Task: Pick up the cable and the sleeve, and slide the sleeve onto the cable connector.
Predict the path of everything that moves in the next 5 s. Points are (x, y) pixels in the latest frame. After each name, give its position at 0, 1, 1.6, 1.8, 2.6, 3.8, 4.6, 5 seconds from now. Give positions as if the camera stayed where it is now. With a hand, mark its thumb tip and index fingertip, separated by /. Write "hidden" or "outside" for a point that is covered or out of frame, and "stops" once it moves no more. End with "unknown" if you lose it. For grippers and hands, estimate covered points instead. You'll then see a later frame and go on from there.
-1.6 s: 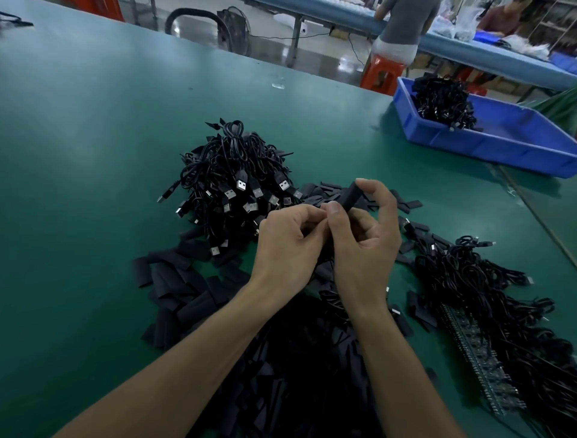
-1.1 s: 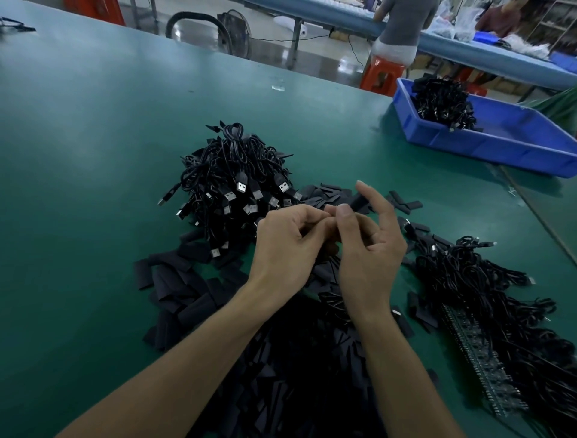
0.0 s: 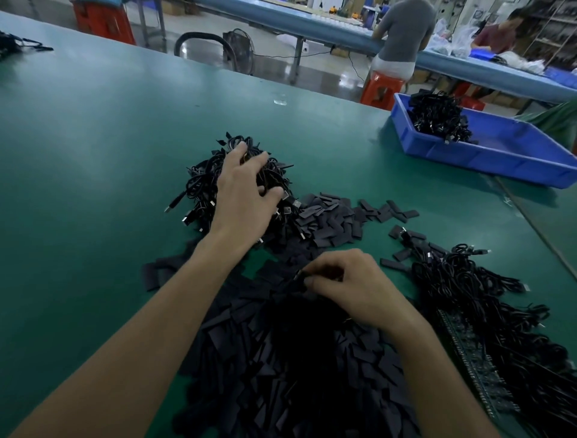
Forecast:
coiled black USB cable: (316, 289) (342, 261) (285, 207) (228, 197) (297, 215) (311, 233) (312, 237) (310, 244)
coiled black USB cable: hidden (340, 289) (394, 214) (425, 239) (340, 312) stops
flat black sleeve: hidden hidden hidden hidden (346, 262) (358, 230) (352, 235) (349, 246)
left hand: (280, 188)/(264, 151) (343, 236)/(345, 244) (253, 188)/(263, 193) (207, 168)/(215, 173) (303, 213)/(308, 208) (322, 233)/(320, 229) (321, 236)/(322, 236) (323, 243)/(326, 239)
right hand: (303, 277)/(298, 275) (346, 240)/(329, 242) (455, 207)/(443, 211) (460, 213)/(456, 218) (340, 264)/(346, 255) (349, 232)/(350, 220) (339, 240)/(341, 221) (331, 252)/(326, 236)

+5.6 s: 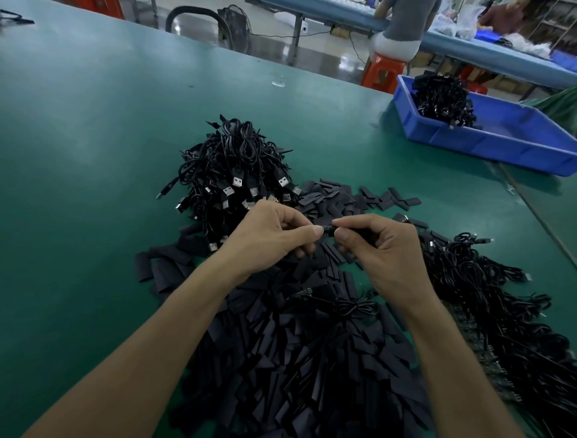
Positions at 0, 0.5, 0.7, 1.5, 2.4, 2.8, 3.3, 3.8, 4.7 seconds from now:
coiled black USB cable: (307, 232) (309, 234) (310, 236) (316, 233) (313, 219) (288, 179) (237, 141) stops
coiled black USB cable: (346, 306) (346, 306) (346, 306) (346, 306) (346, 306) (346, 306) (339, 307) (342, 212) (298, 197)
flat black sleeve: (348, 233) (349, 235) (350, 237) (343, 206) (348, 191) (321, 153) (237, 114) stops
left hand: (320, 229)/(315, 241) (320, 234)/(321, 242) (322, 237)/(324, 245) (329, 225)/(331, 232) (331, 215)/(329, 218) (314, 180)/(296, 196) (258, 131)/(229, 111) (338, 201)/(342, 205) (308, 184)/(311, 204)
right hand: (334, 232)/(333, 220) (335, 235)/(333, 223) (334, 239)/(330, 223) (334, 217)/(357, 188) (344, 192)/(357, 172) (344, 217)/(344, 200) (311, 298)/(311, 288) (341, 203)/(349, 195) (339, 248)/(337, 238)

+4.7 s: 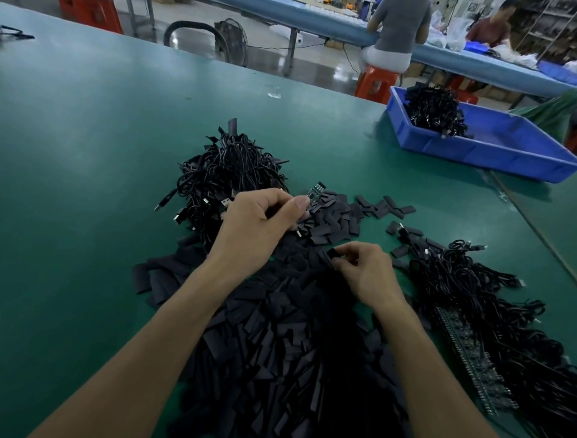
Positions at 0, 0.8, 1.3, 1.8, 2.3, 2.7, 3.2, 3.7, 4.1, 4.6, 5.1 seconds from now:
coiled black USB cable: (293, 212) (298, 225) (299, 225) (301, 227) (297, 227) (299, 230) (298, 234) (297, 238) (299, 239) (307, 237) (306, 230)
flat black sleeve: (335, 254) (343, 226) (354, 223) (350, 222) (341, 224) (341, 228) (340, 232) (338, 237) (341, 228) (335, 206) (334, 198)
left hand: (304, 196)/(307, 215) (303, 220)/(312, 217) (305, 217)/(311, 215) (306, 218)/(313, 219) (301, 213)/(312, 217) (312, 220)/(304, 234) (313, 222)/(304, 246) (319, 231)/(312, 246) (311, 233)/(315, 246) (319, 221)/(327, 232) (314, 214)/(323, 225)
right hand: (335, 257)/(333, 247) (336, 231)/(337, 213) (349, 222)/(348, 214) (345, 221)/(344, 215) (333, 227)/(333, 215) (332, 229)/(331, 219) (329, 237)/(329, 220) (329, 234)/(326, 225) (323, 229)/(335, 204) (325, 215)/(348, 187) (324, 205)/(341, 176)

